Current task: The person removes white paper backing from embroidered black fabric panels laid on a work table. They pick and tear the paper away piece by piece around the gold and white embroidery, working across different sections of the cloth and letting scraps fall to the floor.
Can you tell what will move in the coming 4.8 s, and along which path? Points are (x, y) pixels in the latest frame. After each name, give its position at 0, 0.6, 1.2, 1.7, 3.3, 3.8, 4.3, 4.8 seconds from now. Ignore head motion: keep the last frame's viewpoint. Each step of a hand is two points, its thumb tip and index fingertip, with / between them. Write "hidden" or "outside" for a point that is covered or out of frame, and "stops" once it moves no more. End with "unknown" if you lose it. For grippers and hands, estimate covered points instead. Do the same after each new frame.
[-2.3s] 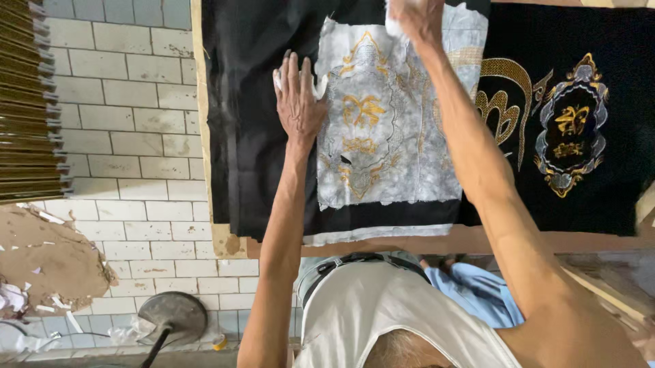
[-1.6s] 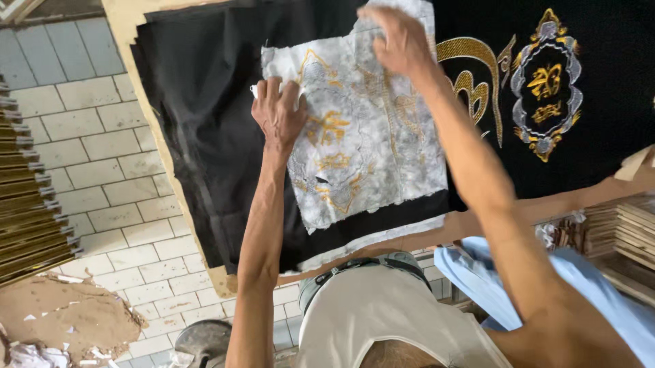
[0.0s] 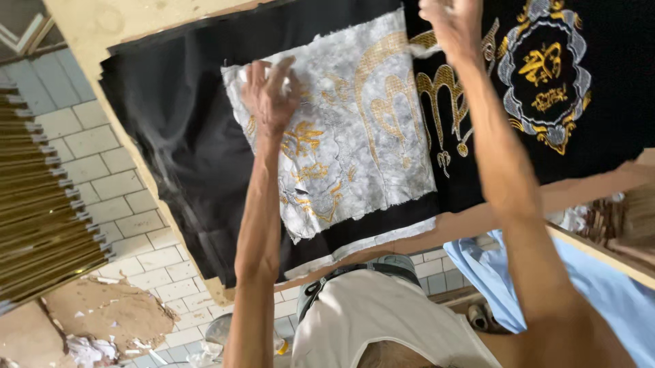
wad of white paper scraps: (266, 82) (255, 132) (213, 65) (212, 65) (212, 62) (207, 57) (212, 53) (211, 96)
torn white paper pieces: hidden hidden hidden hidden (300, 89) (304, 92) (264, 69) (267, 55)
left hand: (301, 70)/(292, 52) (260, 128)/(253, 122) (243, 38)/(211, 34) (242, 35)/(210, 33) (255, 28)/(218, 19) (247, 37)/(219, 23) (244, 29)/(217, 18) (244, 67)/(218, 57)
right hand: (424, 5)/outside (301, 97)/(300, 81) (260, 85)/(261, 50) (273, 58)/(290, 50) (267, 68)/(273, 58) (252, 89)/(271, 59) (249, 66)/(254, 66) (256, 45)/(249, 39)

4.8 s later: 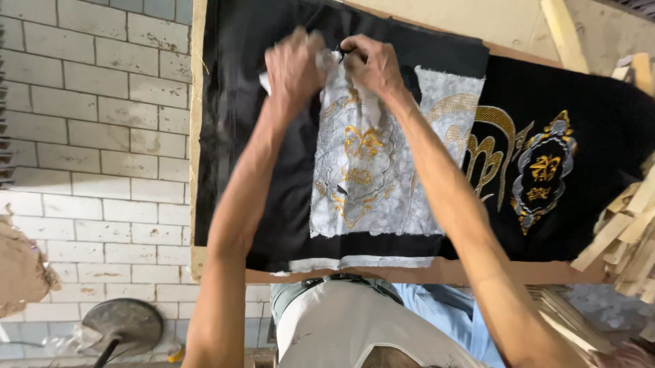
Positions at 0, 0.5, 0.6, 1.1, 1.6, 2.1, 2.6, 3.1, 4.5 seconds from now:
wad of white paper scraps: (292, 72) (281, 110) (281, 110) (287, 105) (287, 107) (287, 103) (287, 103) (286, 103) (294, 79)
torn white paper pieces: (353, 63) (360, 74) (362, 76) (369, 87) (367, 84) (344, 68) (342, 59) (388, 54) (341, 106)
left hand: (335, 63)/(321, 43) (335, 111)/(321, 57) (336, 111)/(322, 58) (313, 85)/(318, 56) (314, 88)/(318, 58) (313, 89)/(317, 58) (314, 90)/(317, 59) (315, 89)/(317, 58) (322, 59)/(287, 54)
right hand: (349, 51)/(344, 43) (338, 59)/(340, 58) (337, 48)/(340, 53) (339, 57)/(340, 48) (343, 51)/(335, 46) (333, 49)/(339, 52) (334, 58)/(336, 45) (384, 19)/(378, 28) (348, 102)/(343, 107)

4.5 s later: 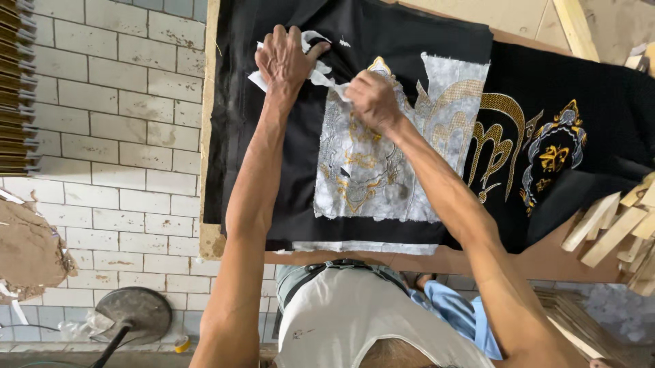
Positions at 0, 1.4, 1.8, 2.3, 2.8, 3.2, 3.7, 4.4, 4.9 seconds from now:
wad of white paper scraps: (302, 63) (305, 111) (307, 112) (311, 111) (311, 110) (312, 112) (350, 125) (379, 77) (378, 76)
torn white paper pieces: (348, 92) (371, 74) (409, 63) (344, 78) (339, 81) (379, 50) hidden hidden hidden
torn white paper strip: hidden hidden hidden hidden hidden hidden hidden (450, 79) (489, 103)
left hand: (330, 44)/(296, 40) (332, 120)/(300, 108) (328, 121)/(302, 109) (328, 120)/(309, 85) (327, 119)/(309, 85) (332, 122)/(311, 83) (355, 133)/(353, 120) (396, 85)/(375, 77) (392, 86)/(371, 77)
right hand: (355, 87)/(350, 93) (368, 70)/(371, 66) (406, 56)/(405, 48) (344, 58)/(341, 62) (333, 76)/(339, 79) (377, 39)/(374, 47) (383, 127)/(383, 116) (465, 64)/(467, 61) unknown

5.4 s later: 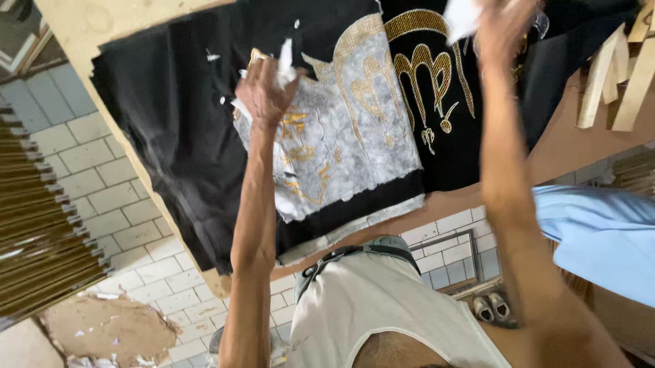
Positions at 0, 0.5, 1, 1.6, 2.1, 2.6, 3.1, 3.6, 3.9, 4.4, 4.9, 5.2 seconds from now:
wad of white paper scraps: (280, 70) (292, 184) (286, 152) (267, 193) (266, 207) (270, 204) (268, 204) (280, 195) (277, 203) (270, 179) (288, 197) (287, 199)
torn white paper strip: (463, 18) (336, 174) hidden hidden hidden hidden hidden hidden hidden hidden hidden hidden
torn white paper pieces: hidden hidden hidden hidden hidden hidden hidden (317, 159) (346, 143) (350, 128) (324, 169) (399, 121)
left hand: (311, 75)/(281, 66) (292, 192)/(285, 178) (297, 153)/(282, 148) (279, 190)/(270, 182) (277, 208)/(261, 211) (280, 206)/(263, 208) (282, 204)/(262, 209) (301, 201)/(271, 200) (298, 208)/(270, 205) (289, 174)/(264, 181) (311, 198)/(282, 198) (309, 201)/(281, 198)
right hand: (456, 10)/(464, 12) (354, 173)/(352, 162) (339, 138)/(336, 105) (334, 158)/(332, 150) (313, 176)/(297, 175) (300, 174)/(300, 179) (307, 170)/(310, 172) (333, 157)/(334, 163) (338, 156)/(349, 144) (340, 113)/(348, 117) (331, 161)/(334, 165) (392, 112)/(394, 111)

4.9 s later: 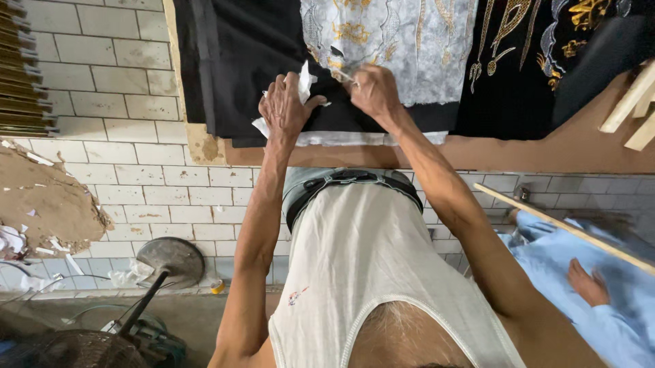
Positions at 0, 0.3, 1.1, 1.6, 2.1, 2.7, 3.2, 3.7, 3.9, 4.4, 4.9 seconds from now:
wad of white paper scraps: (302, 88) (300, 88) (304, 103) (310, 101) (316, 96) (328, 95) (336, 90) (389, 36) (390, 41) (371, 97) (369, 93)
torn white paper pieces: (348, 78) (442, 56) hidden hidden (385, 86) (379, 70) (416, 61) (436, 69) (448, 98) (417, 96) (489, 96)
left hand: (324, 100)/(295, 86) (322, 101)/(295, 84) (311, 107)/(300, 99) (326, 109)/(300, 102) (329, 107)/(308, 95) (341, 107)/(319, 97) (347, 102)/(333, 85) (405, 41)/(388, 18) (402, 46)/(387, 23) (384, 109)/(369, 84) (376, 102)/(368, 76)
right hand: (358, 71)/(359, 77) (440, 42)/(442, 42) (367, 100)/(368, 92) (350, 102)/(355, 105) (374, 93)/(392, 73) (388, 58)/(390, 56) (403, 68)/(428, 49) (436, 58)/(441, 66) (445, 90)/(449, 96) (418, 93)/(430, 96) (502, 105)/(510, 107)

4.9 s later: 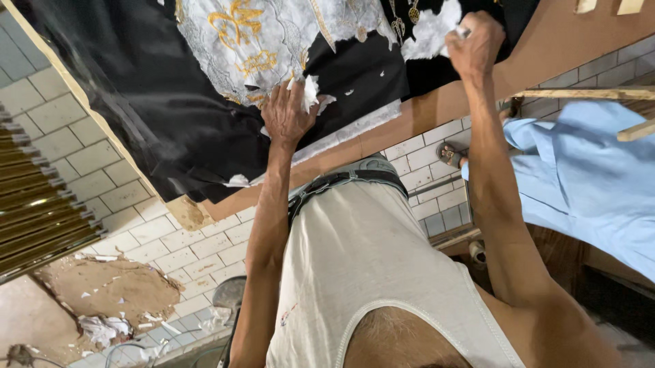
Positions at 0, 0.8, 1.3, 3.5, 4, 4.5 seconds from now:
wad of white paper scraps: (309, 94) (284, 91) (308, 63) (318, 86) (318, 86) (282, 91)
torn white paper pieces: (435, 33) (313, 96) hidden hidden hidden hidden
left hand: (321, 98)/(300, 79) (296, 92)/(286, 67) (328, 75)/(304, 52) (333, 98)/(316, 68) (320, 98)/(312, 73) (289, 82)/(281, 71)
right hand: (453, 35)/(462, 34) (328, 76)/(324, 64) (333, 105)/(335, 98) (339, 62)/(341, 60) outside (320, 13)/(320, 14)

